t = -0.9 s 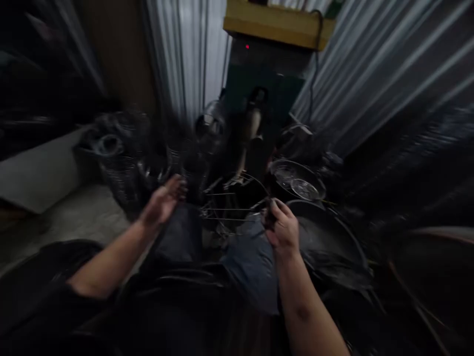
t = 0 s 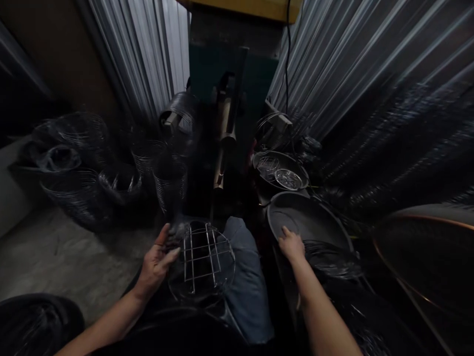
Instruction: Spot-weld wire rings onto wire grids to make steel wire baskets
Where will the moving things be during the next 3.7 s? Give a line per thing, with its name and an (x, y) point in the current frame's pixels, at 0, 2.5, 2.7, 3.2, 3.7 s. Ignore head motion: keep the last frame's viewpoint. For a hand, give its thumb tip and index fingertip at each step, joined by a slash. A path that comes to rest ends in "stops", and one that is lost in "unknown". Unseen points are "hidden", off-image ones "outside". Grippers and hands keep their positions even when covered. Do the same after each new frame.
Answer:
round wire grid basket: (202, 259) (211, 258) (212, 257) (213, 259) (211, 262)
left hand: (176, 248)/(166, 226) (190, 227)/(193, 223) (182, 229)/(188, 226) (189, 232)/(191, 220) (189, 241)/(192, 220)
right hand: (276, 237)/(278, 231) (263, 238)/(267, 223) (234, 238)/(236, 228) (241, 258)/(245, 243) (239, 263)/(242, 247)

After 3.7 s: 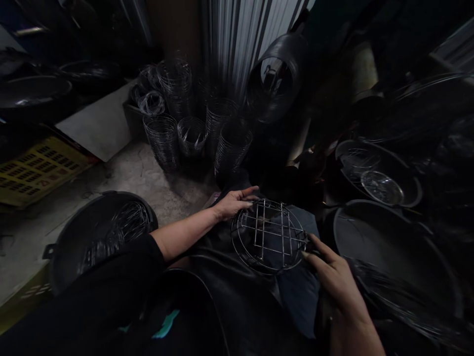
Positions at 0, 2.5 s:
left hand: (252, 206)/(258, 188) (281, 74)/(288, 73)

